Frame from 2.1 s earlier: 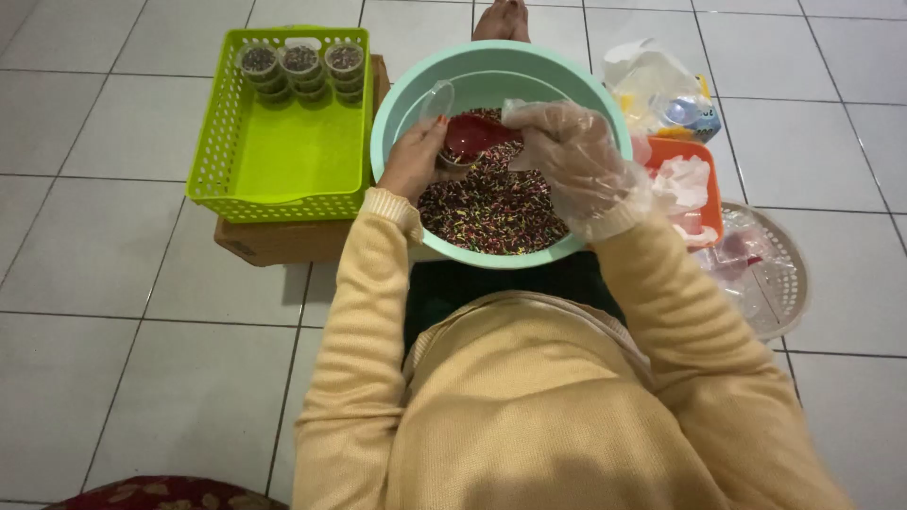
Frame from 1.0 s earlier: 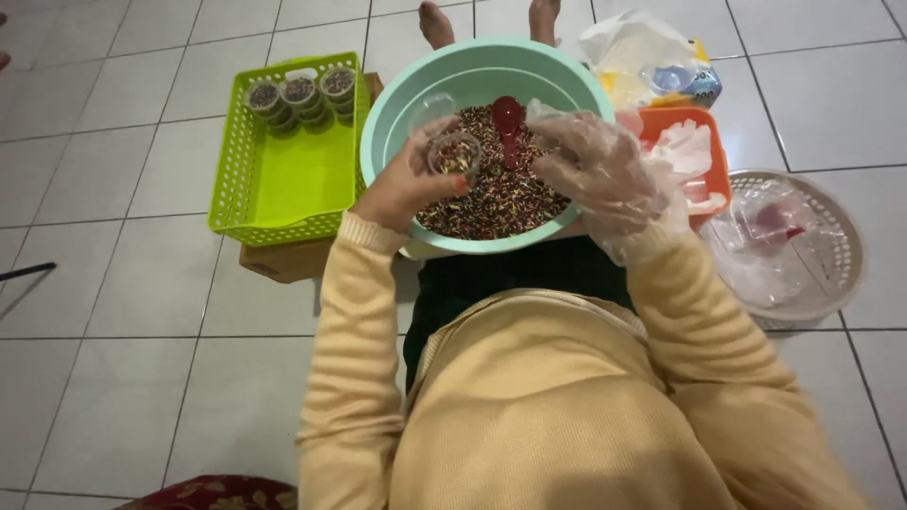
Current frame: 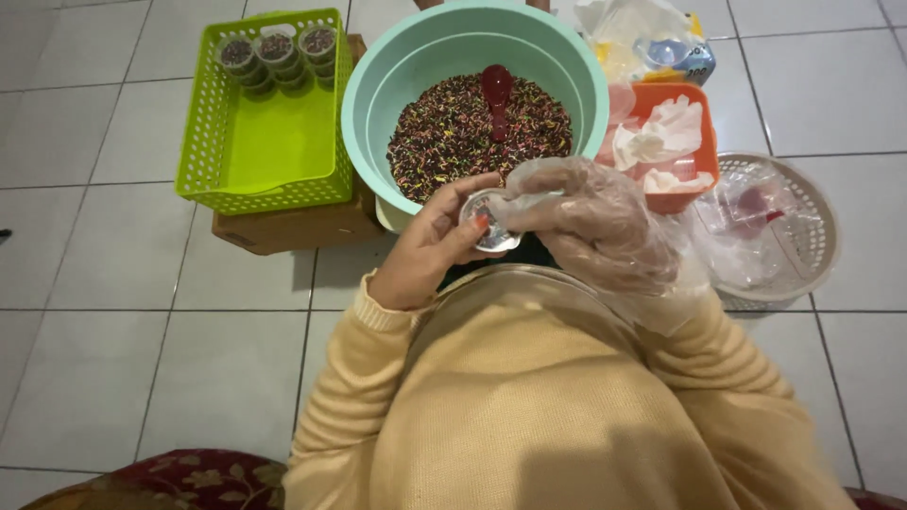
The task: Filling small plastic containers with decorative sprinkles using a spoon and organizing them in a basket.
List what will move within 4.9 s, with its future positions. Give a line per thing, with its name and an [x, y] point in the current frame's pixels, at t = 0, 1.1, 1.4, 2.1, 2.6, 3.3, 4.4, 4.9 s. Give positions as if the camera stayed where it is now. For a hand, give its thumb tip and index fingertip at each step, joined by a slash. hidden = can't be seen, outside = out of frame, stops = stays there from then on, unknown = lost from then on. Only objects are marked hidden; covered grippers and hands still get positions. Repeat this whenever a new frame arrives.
small clear lidded plastic cup: [492, 221] [496, 260] [502, 270] [506, 265] [515, 277] [501, 258] [255, 117] [260, 131]
left hand: [483, 225]/[492, 176] [505, 261]/[495, 234] [509, 273]/[496, 233] [510, 273]/[487, 238] [511, 284]/[506, 247] [496, 260]/[490, 226] [263, 140]/[261, 129] [250, 125]/[244, 146]
right hand: [535, 223]/[507, 215] [509, 244]/[496, 232] [515, 254]/[504, 246] [527, 242]/[523, 235] [509, 265]/[516, 264] [521, 249]/[505, 227] [529, 140]/[509, 125] [532, 141]/[511, 133]

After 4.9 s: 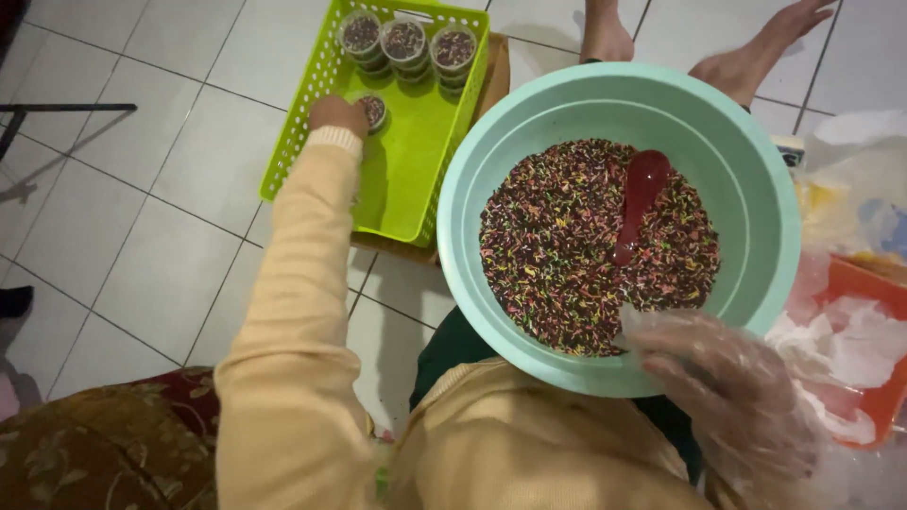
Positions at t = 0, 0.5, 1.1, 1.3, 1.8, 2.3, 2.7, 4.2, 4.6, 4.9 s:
small clear lidded plastic cup: [368, 112] [372, 113] [379, 103] [465, 159] [597, 288] [595, 278] [623, 264] [618, 263] [607, 236] [610, 230]
left hand: [359, 105]/[348, 123] [386, 134]/[362, 110] [403, 130]/[376, 101] [489, 183]/[478, 165] [587, 321]/[587, 247] [577, 276]/[591, 241] [594, 264]/[624, 224] [594, 254]/[613, 218] [592, 241]/[613, 205] [597, 254]/[612, 198]
right hand: [656, 365]/[634, 336] [654, 362]/[635, 340] [663, 342]/[635, 333] [618, 337]/[627, 317] [620, 313]/[612, 261] [614, 278]/[599, 259] [648, 232]/[632, 237] [708, 246]/[634, 225] [617, 241]/[591, 199] [611, 259]/[594, 199]

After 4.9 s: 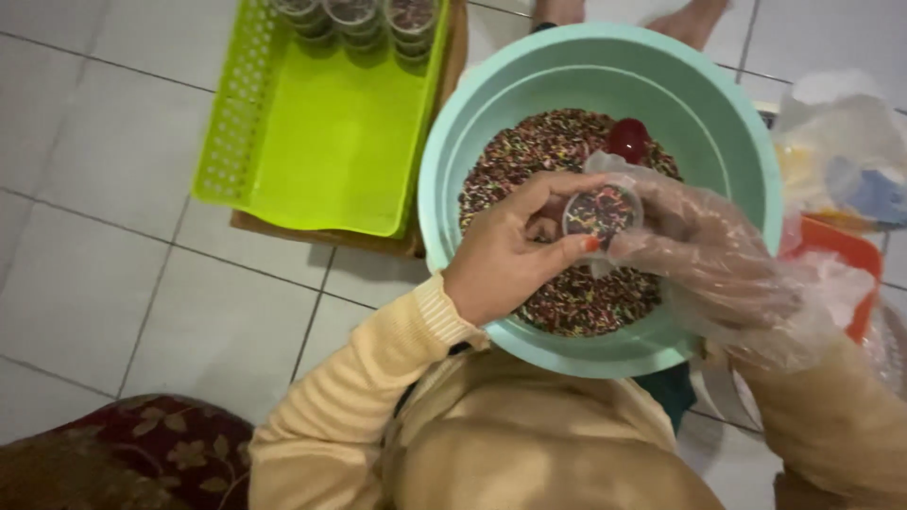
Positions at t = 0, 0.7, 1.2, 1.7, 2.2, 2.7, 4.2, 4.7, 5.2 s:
small clear lidded plastic cup: [601, 217] [282, 78] [301, 85] [306, 93] [289, 75] [296, 68] stops
small clear lidded plastic cup: hidden hidden hidden hidden hidden hidden [739, 330] [739, 330] [701, 311]
crumpled white tissue: [833, 283] hidden hidden hidden hidden hidden [808, 287] outside outside
left hand: [590, 243]/[603, 183] [293, 95]/[292, 87] [301, 88]/[280, 96] [321, 116]/[292, 93] [305, 93]/[276, 72] [271, 84]/[262, 61] [762, 335]/[778, 313] [719, 297]/[734, 295] [703, 285]/[697, 285]
right hand: [611, 250]/[584, 185] [737, 285]/[688, 238] [740, 292]/[680, 283] [710, 314]/[659, 274] [693, 302]/[650, 280] [700, 295]/[653, 258] [857, 329]/[828, 302] outside outside

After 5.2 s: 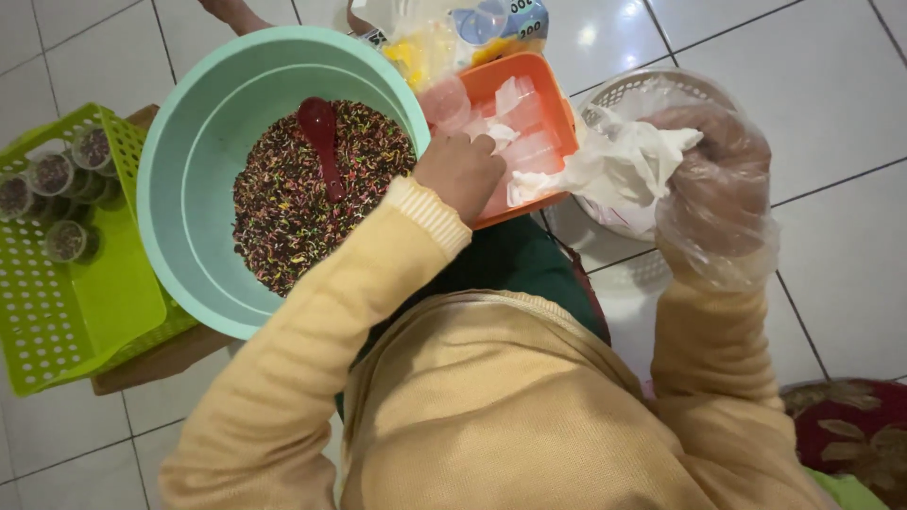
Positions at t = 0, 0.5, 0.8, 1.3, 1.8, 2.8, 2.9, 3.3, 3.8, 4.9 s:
small clear lidded plastic cup: [492, 191] [489, 187] [489, 157] [525, 126] [482, 176] [217, 340] [197, 356] [175, 375] [224, 357] [203, 310]
crumpled white tissue: [626, 159] [607, 173] [605, 176] [549, 167] [535, 204] [284, 354] [252, 382] [213, 411] [276, 326] [177, 399]
left hand: [484, 170]/[484, 172] [480, 167]/[484, 164] [498, 153]/[495, 147] [522, 151]/[521, 141] [499, 219]/[483, 161] [290, 332]/[221, 277] [288, 333]/[213, 278] [286, 329]/[197, 305] [286, 346]/[215, 312] [199, 320]/[248, 285]
right hand: [646, 140]/[648, 126] [627, 152]/[627, 139] [624, 158]/[624, 132] [550, 170]/[558, 110] [541, 234]/[534, 139] [298, 358]/[264, 316] [263, 379]/[225, 339] [215, 408]/[164, 355] [258, 302]/[233, 287] [271, 363]/[248, 374]

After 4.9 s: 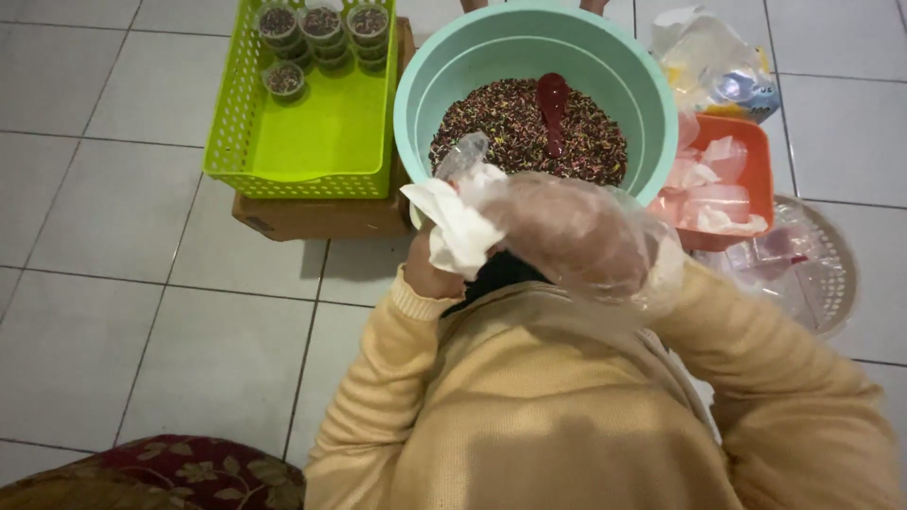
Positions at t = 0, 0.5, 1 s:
small clear lidded plastic cup: [471, 173] [454, 181] [479, 143]
crumpled white tissue: [456, 221] [471, 220] [734, 127]
left hand: [441, 183]/[489, 178] [464, 179]/[468, 152] [454, 111]/[475, 124]
right hand: [569, 225]/[530, 229] [478, 249]/[486, 238] [745, 146]/[755, 166]

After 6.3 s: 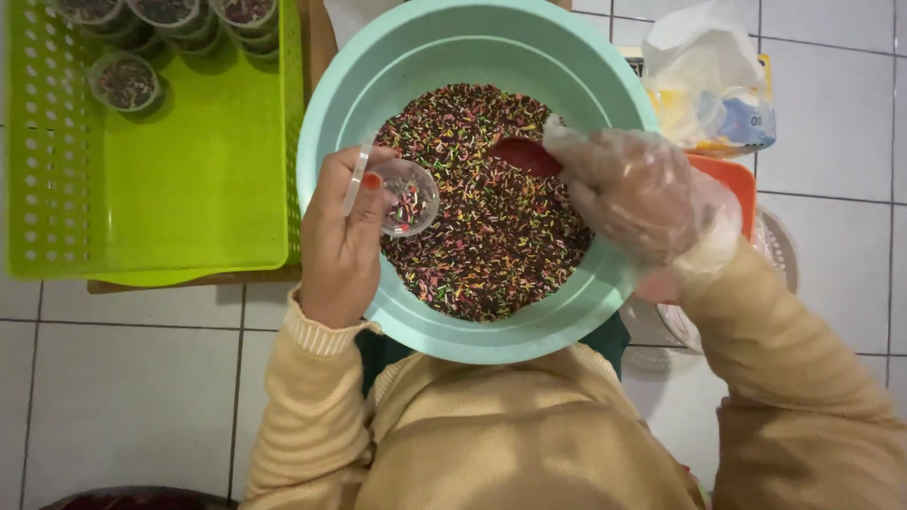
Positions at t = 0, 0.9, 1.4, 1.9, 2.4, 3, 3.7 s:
red plastic spoon: [533, 157] [512, 123] [504, 139] [527, 119] [522, 165] [451, 154] [519, 145]
left hand: [367, 177]/[393, 158] [379, 182]/[402, 154] [381, 179]/[403, 157] [376, 179]/[405, 155] [378, 181]/[404, 158] stops
right hand: [573, 206]/[533, 169] [591, 143]/[560, 148] [566, 136]/[533, 114] [597, 127]/[589, 131] [579, 159]/[550, 145] [551, 150]/[507, 131] [572, 149]/[542, 137]

